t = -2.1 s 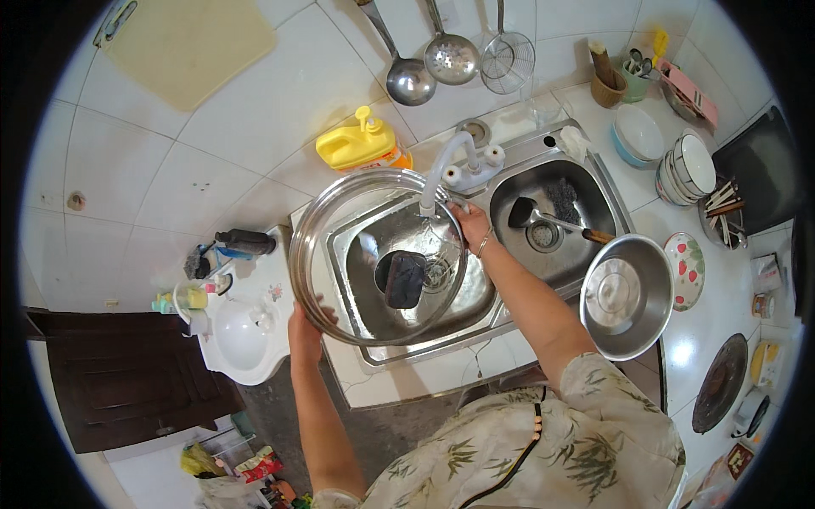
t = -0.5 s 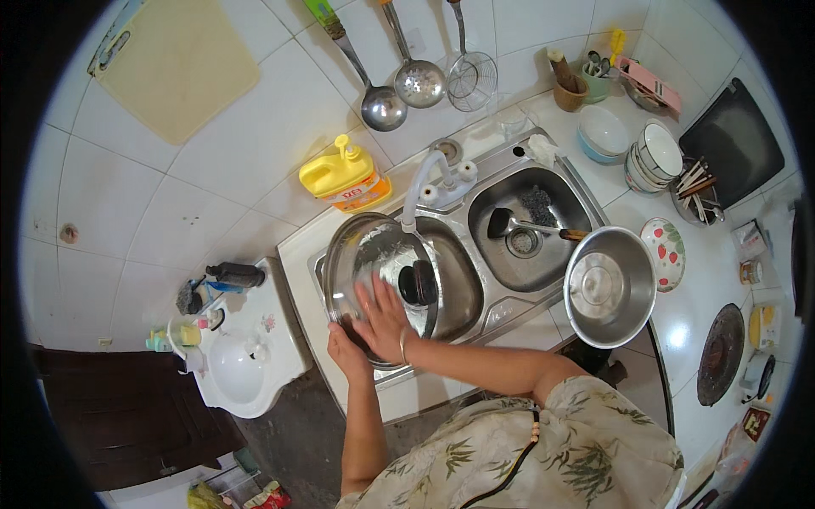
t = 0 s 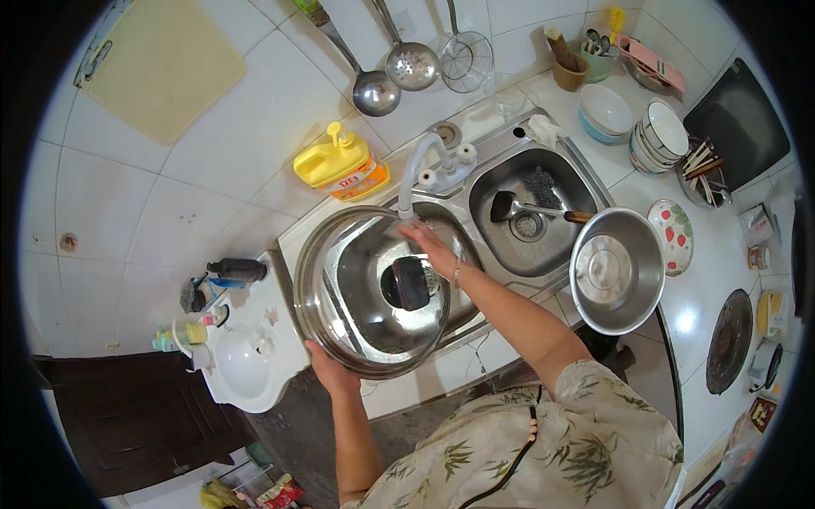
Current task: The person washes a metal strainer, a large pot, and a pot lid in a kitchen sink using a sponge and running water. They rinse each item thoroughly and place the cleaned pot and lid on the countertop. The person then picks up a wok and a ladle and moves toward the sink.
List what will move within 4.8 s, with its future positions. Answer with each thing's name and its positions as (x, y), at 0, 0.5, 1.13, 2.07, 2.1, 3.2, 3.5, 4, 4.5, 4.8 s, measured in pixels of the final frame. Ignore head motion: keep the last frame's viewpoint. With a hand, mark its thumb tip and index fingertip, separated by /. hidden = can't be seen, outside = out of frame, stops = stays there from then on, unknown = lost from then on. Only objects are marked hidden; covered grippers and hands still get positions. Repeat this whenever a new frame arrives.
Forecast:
glass pot lid with steel rim: (372, 291) (383, 286) (376, 287) (386, 300) (385, 302) (400, 331) (393, 335) (415, 359) (412, 398) (490, 484)
grey dish sponge cloth: hidden (422, 291) hidden (457, 215) stops
left hand: (307, 341)/(322, 324) (322, 325)/(340, 311) (324, 340)/(341, 330) (324, 357)/(339, 338) (325, 357)/(339, 338) (315, 358)/(329, 349) (319, 361)/(335, 356) (332, 389)/(338, 380) (322, 408)/(329, 398) (381, 437)/(394, 427)
right hand: (415, 238)/(399, 234) (427, 297)/(422, 278) (414, 214)/(414, 226) (436, 182)/(433, 174) (435, 182)/(433, 173) (462, 265)/(454, 257) (469, 275)/(456, 260) (477, 288)/(470, 273) (507, 360)/(499, 344) outside

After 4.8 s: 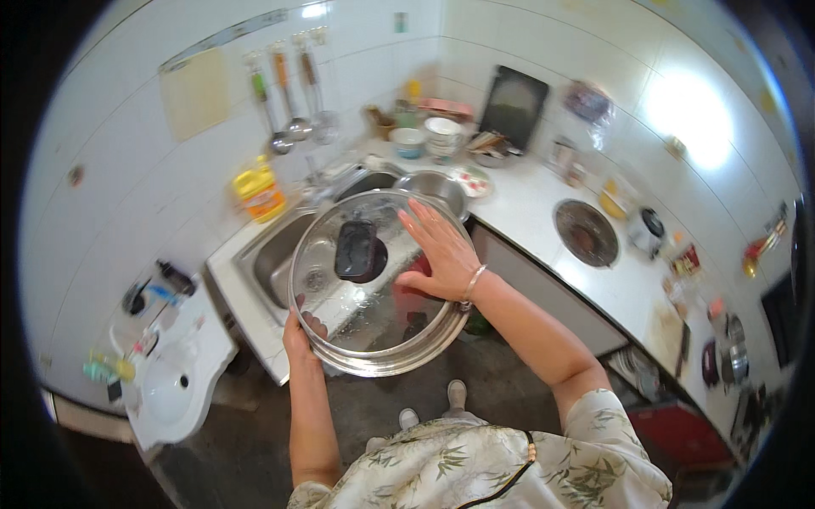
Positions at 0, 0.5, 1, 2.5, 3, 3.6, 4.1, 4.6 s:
glass pot lid with steel rim: (379, 280) (584, 335) (665, 424) (729, 356) (723, 355) (732, 349) stops
left hand: (295, 306)/(304, 297) (534, 315)/(542, 314) (675, 368)/(674, 375) (733, 350)/(730, 334) (731, 346)/(728, 333) (732, 354)/(725, 345) (751, 393)/(751, 384) (752, 404)/(758, 396)
right hand: (412, 267)/(421, 206) (629, 320)/(635, 315) (688, 444)/(705, 418) (748, 351)/(752, 341) (744, 348)/(748, 338) (748, 358)/(752, 343) (751, 409)/(753, 403) (752, 422)/(749, 419)

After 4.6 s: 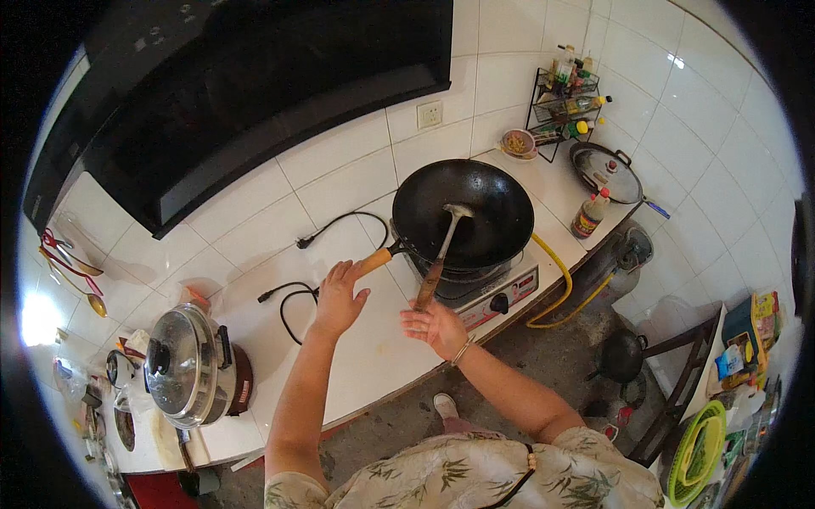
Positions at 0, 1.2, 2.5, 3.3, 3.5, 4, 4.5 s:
black wok with wooden handle: (462, 215) (466, 214) outside outside outside hidden hidden
steel ladle with wooden handle: (444, 249) (484, 205) outside outside outside hidden outside
left hand: (365, 290)/(358, 262) (379, 276)/(367, 267) outside outside outside unknown
right hand: (427, 298)/(408, 305) (536, 178)/(531, 183) (207, 499)/(211, 501) outside outside outside (125, 502)/(128, 505)

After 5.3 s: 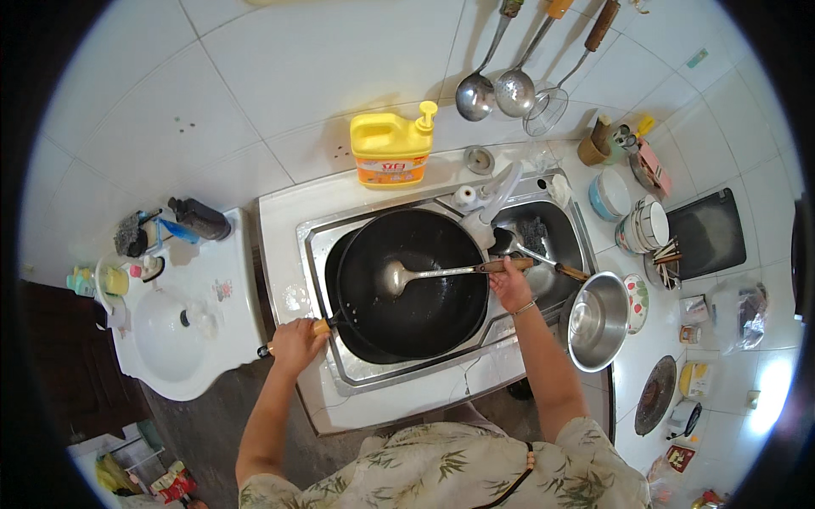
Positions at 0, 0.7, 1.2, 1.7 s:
steel ladle with wooden handle: (451, 271) (451, 310) (458, 315) (458, 315)
left hand: (327, 337)/(313, 325) (327, 337)/(312, 321) (339, 330)/(319, 311) (441, 273)/(435, 263)
right hand: (507, 259)/(497, 264) (486, 342)/(483, 331) (475, 317)/(464, 314) (450, 207)/(454, 196)

